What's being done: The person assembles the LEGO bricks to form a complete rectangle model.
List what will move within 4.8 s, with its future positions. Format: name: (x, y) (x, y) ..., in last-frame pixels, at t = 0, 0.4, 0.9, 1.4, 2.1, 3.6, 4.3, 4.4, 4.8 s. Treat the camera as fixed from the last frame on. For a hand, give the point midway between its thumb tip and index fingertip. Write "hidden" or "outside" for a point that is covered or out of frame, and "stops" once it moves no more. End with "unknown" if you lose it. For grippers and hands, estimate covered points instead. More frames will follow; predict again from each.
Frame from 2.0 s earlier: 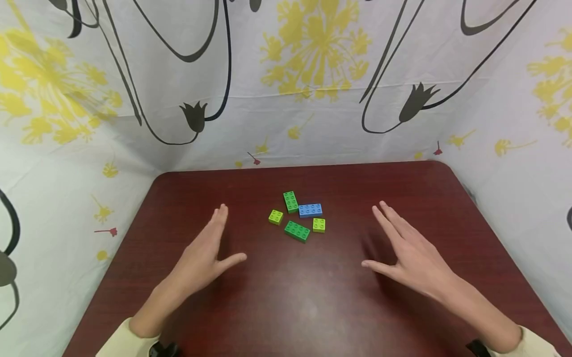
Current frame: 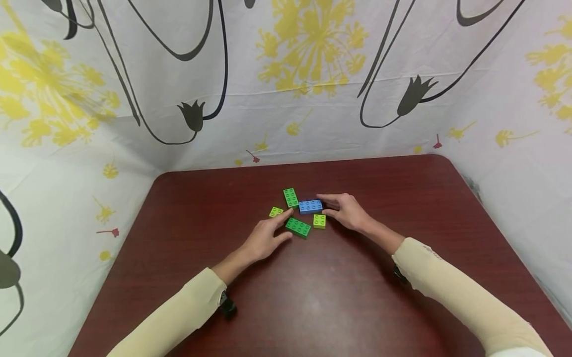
dark green 2x4 brick: (299, 227) (298, 228) (300, 228) (295, 228) (286, 232) (296, 249) stops
blue 2x4 brick: (310, 206) (311, 207) (312, 206) (317, 204) (326, 226) (324, 248) stops
left hand: (298, 222) (299, 220) (300, 222) (295, 225) (286, 231) (295, 250) stops
right hand: (325, 205) (324, 204) (324, 204) (330, 204) (341, 226) (338, 247) (336, 249) unknown

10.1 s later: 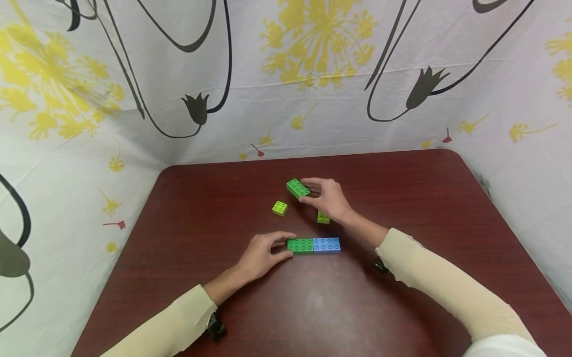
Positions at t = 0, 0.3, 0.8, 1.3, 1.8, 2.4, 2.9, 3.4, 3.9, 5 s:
bright green 2x4 brick: (299, 189) (302, 196) (306, 210) (316, 225) (315, 236) (314, 241) stops
right hand: (306, 191) (311, 198) (317, 213) (328, 227) (327, 237) (326, 242) stops

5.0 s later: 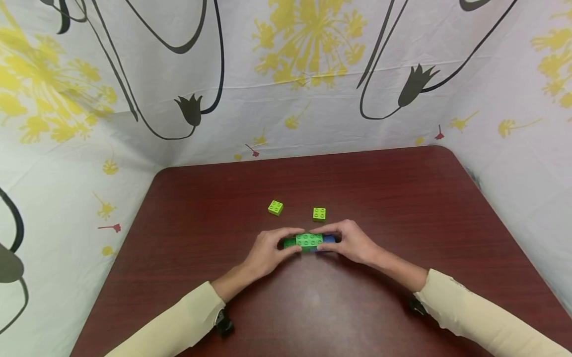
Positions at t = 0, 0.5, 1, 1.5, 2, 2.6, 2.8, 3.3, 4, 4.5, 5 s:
left hand: (309, 240) (309, 240) (309, 240) (309, 240) (309, 240) (309, 240) (309, 240) (310, 240) (288, 209) (271, 202) (270, 207)

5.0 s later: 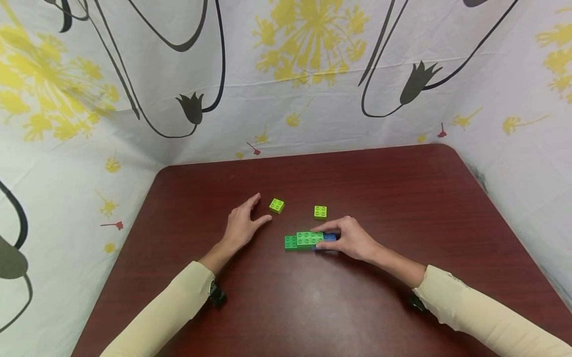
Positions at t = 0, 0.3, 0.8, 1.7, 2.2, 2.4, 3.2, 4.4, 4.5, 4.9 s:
lime 2x2 brick: (277, 205) (277, 205) (277, 205) (278, 205) (279, 211) (282, 216) (289, 237) stops
left hand: (270, 205) (272, 206) (281, 205) (283, 203) (285, 209) (288, 215) (294, 237) stops

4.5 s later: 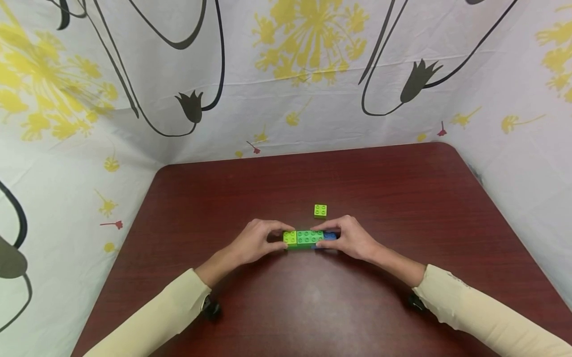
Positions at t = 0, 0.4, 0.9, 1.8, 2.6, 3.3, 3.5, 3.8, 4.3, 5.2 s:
lime 2x2 brick: (320, 210) (320, 210) (320, 210) (320, 210) (320, 210) (320, 211) (320, 210) (320, 210) (325, 213) (331, 236)
right hand: (319, 240) (319, 240) (318, 240) (322, 216) (324, 210) (324, 211) (324, 211) (324, 211) (329, 214) (334, 237)

